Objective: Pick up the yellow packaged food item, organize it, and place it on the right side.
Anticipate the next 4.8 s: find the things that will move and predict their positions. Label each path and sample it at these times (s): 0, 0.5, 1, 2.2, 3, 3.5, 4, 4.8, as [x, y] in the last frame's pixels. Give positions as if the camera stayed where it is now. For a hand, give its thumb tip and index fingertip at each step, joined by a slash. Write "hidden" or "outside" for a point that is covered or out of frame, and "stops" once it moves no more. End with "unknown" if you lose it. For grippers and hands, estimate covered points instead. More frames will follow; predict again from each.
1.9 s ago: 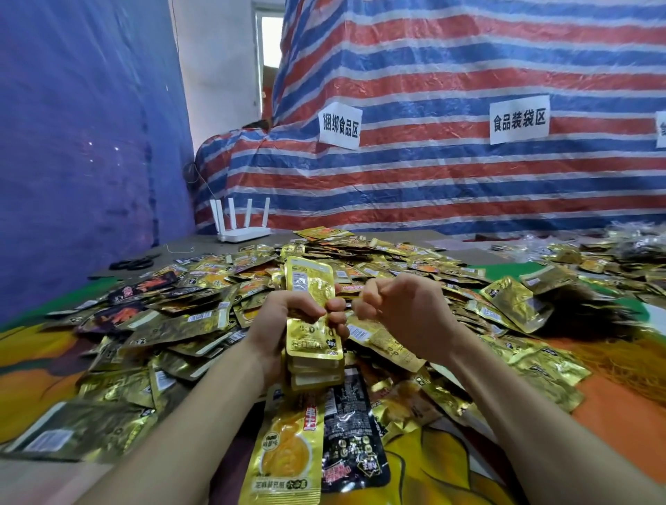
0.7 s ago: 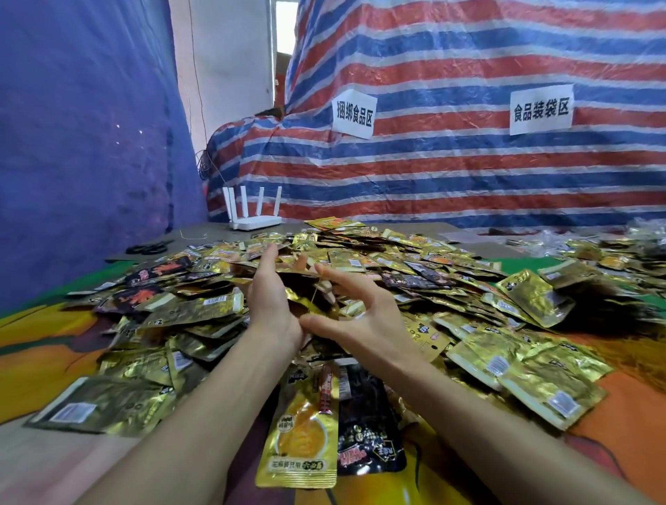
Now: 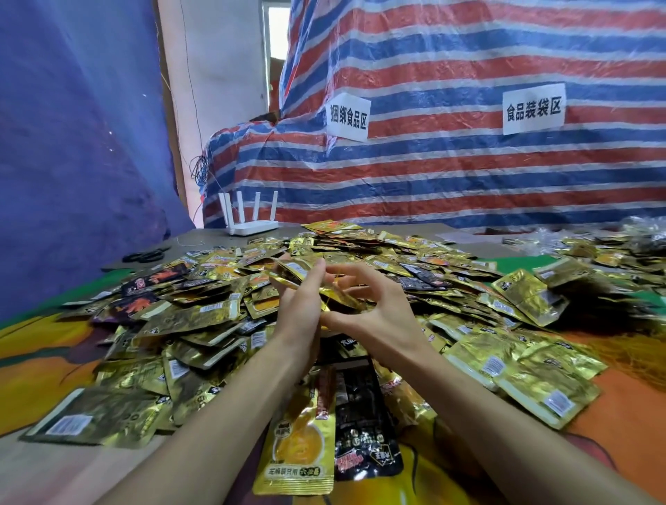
stack of gold snack packets: [321, 288] [332, 288] [333, 296] [524, 275] [529, 285] stops
stack of gold and black snack packets: hidden hidden hidden hidden hidden [512, 362] [460, 295] [341, 287]
left hand: [328, 256]/[338, 278] [322, 259]/[351, 268] [323, 267]/[355, 275] [330, 296]/[340, 283] unknown
right hand: [319, 315]/[323, 266] [318, 314]/[330, 252] [311, 325]/[337, 285] [490, 294]/[506, 287] unknown

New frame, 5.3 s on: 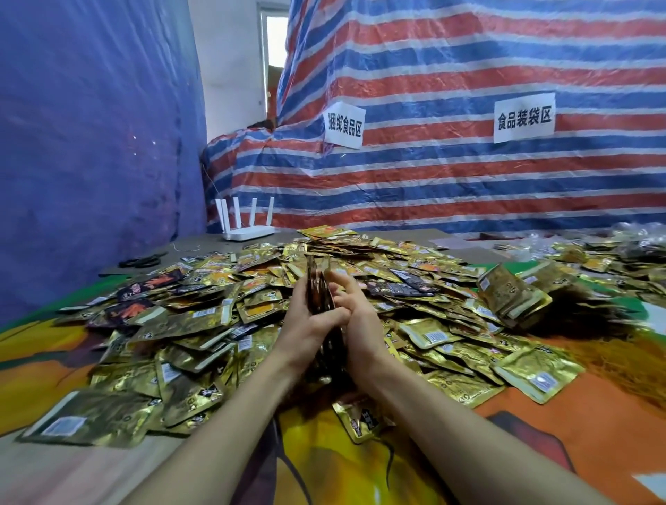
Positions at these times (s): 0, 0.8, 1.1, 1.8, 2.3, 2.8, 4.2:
stack of gold and black snack packets: [324, 312] [344, 312] [349, 312] [344, 310] [322, 312] [299, 303] [311, 302]
left hand: [348, 317]/[336, 276] [358, 335]/[352, 294] [354, 335]/[353, 300] [356, 334]/[351, 298] [343, 326]/[357, 296] [314, 302]/[325, 277] [294, 264]/[336, 277]
right hand: [332, 301]/[314, 273] [384, 306]/[380, 298] [564, 320]/[557, 320] [619, 338]/[627, 328] [406, 293]/[405, 297] [351, 303]/[351, 301] [294, 327]/[304, 276]

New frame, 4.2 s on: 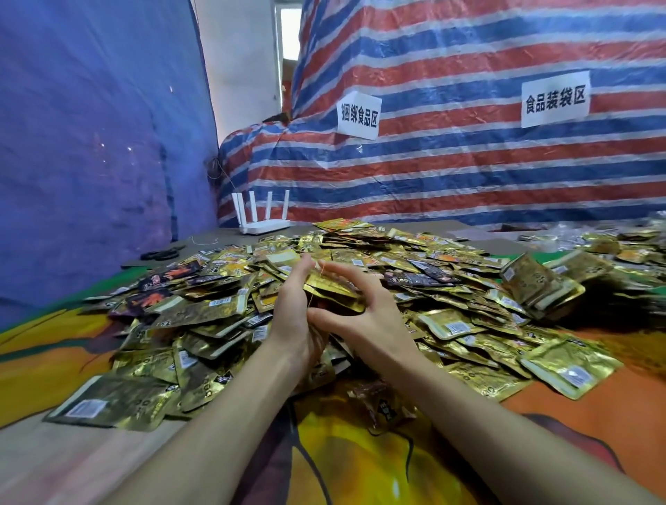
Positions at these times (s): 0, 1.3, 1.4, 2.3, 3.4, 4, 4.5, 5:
stack of gold and black snack packets: [326, 286] [532, 266] [539, 269] [553, 269] stops
stack of yellow snack packets: hidden hidden hidden hidden hidden [274, 254] [264, 276] [332, 279]
left hand: [309, 251]/[352, 265] [395, 291]/[398, 289] [394, 298]/[402, 292] [305, 308]/[315, 285] [230, 307]/[240, 298] [266, 239]/[264, 242] [248, 271]/[244, 281] [322, 275]/[286, 271]
right hand: [310, 315]/[319, 263] [522, 260]/[538, 244] [542, 261]/[557, 242] [338, 309]/[377, 288] [325, 311]/[361, 290] [354, 311]/[362, 314] [399, 253]/[386, 260] [382, 298]/[371, 277]

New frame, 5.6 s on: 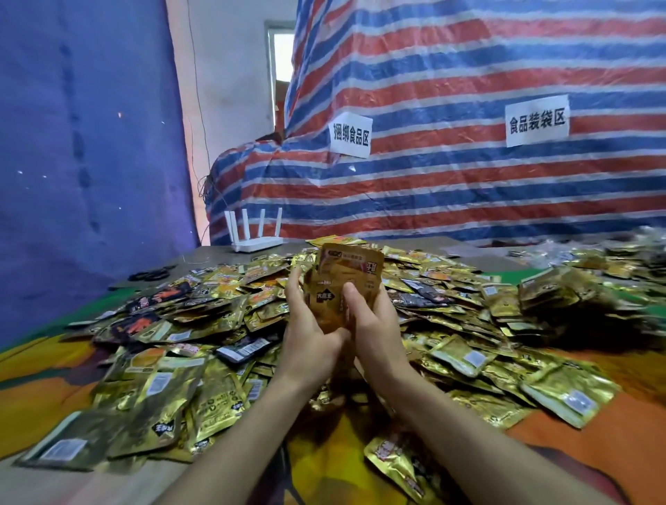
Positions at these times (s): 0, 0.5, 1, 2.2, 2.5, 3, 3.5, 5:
stack of yellow snack packets: [346, 288] [345, 310] [353, 309] [366, 321] [365, 328] [360, 329] [349, 331] [344, 329]
left hand: [350, 330]/[304, 265] [334, 284]/[345, 287] [307, 308]/[334, 296] [386, 364]/[371, 311] [380, 379]/[383, 341] [382, 353]/[378, 335] [383, 348]/[374, 330] [379, 345]/[371, 329]
right hand: [343, 284]/[342, 276] [340, 301]/[342, 280] [352, 293]/[346, 286] [382, 279]/[357, 293] [380, 280]/[359, 296] [375, 269]/[358, 286] [586, 336]/[576, 337] [664, 320]/[663, 324]

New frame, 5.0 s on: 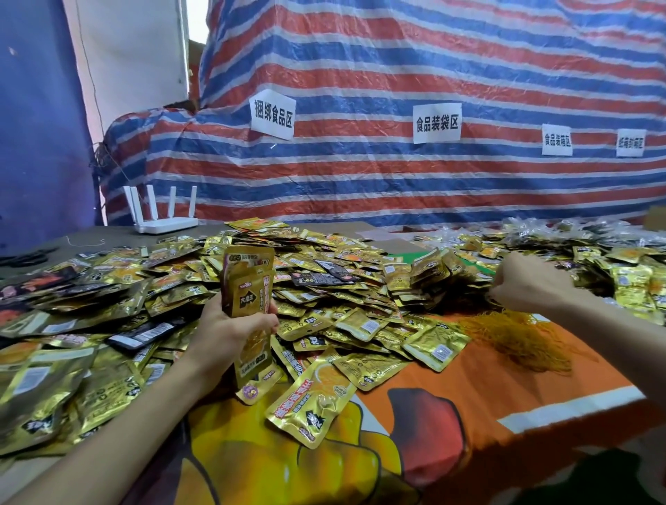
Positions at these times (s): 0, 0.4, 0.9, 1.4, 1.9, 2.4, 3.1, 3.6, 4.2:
stack of yellow snack packets: [250, 307] [226, 307] [211, 309] [218, 315] [208, 315] [183, 298] [212, 282] [208, 286] [226, 274]
left hand: [283, 319]/[276, 306] [249, 294]/[263, 288] [231, 288]/[247, 280] [239, 306]/[253, 303] [229, 291]/[243, 280] [197, 270]/[205, 268] [214, 257]/[241, 259] [207, 258]/[234, 261] [261, 281]/[273, 282]
right hand: [498, 287]/[497, 291] [277, 272]/[279, 278] [260, 276]/[259, 282] [257, 281]/[252, 289] [291, 268]/[292, 275] [243, 292]/[247, 252] [197, 319]/[221, 254] [238, 282]/[242, 277] [218, 328]/[239, 264]

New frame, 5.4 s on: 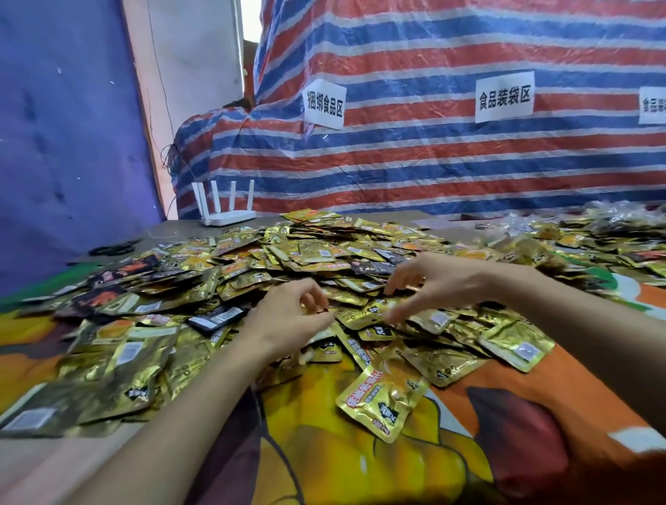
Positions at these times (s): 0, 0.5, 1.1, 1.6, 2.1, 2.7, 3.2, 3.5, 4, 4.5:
bunch of yellow-orange snack packets: hidden hidden [273, 282] [263, 262] [298, 268] [294, 290] [316, 286] [304, 292] [312, 290] [322, 293]
left hand: [335, 313]/[326, 306] [325, 339]/[293, 308] [257, 262]/[263, 256] [224, 251]/[226, 266] [250, 257]/[244, 262] [278, 283]/[227, 279] [266, 264]/[254, 268] [274, 250]/[288, 275] [242, 264]/[234, 256] [315, 291]/[297, 261]
right hand: [380, 317]/[383, 295] [357, 357]/[350, 294] [355, 281]/[349, 275] [366, 225]/[359, 239] [360, 245]/[353, 260] [356, 237]/[294, 263] [303, 277]/[325, 287] [300, 267]/[300, 285] [317, 280]/[323, 280] [323, 289]/[331, 279]

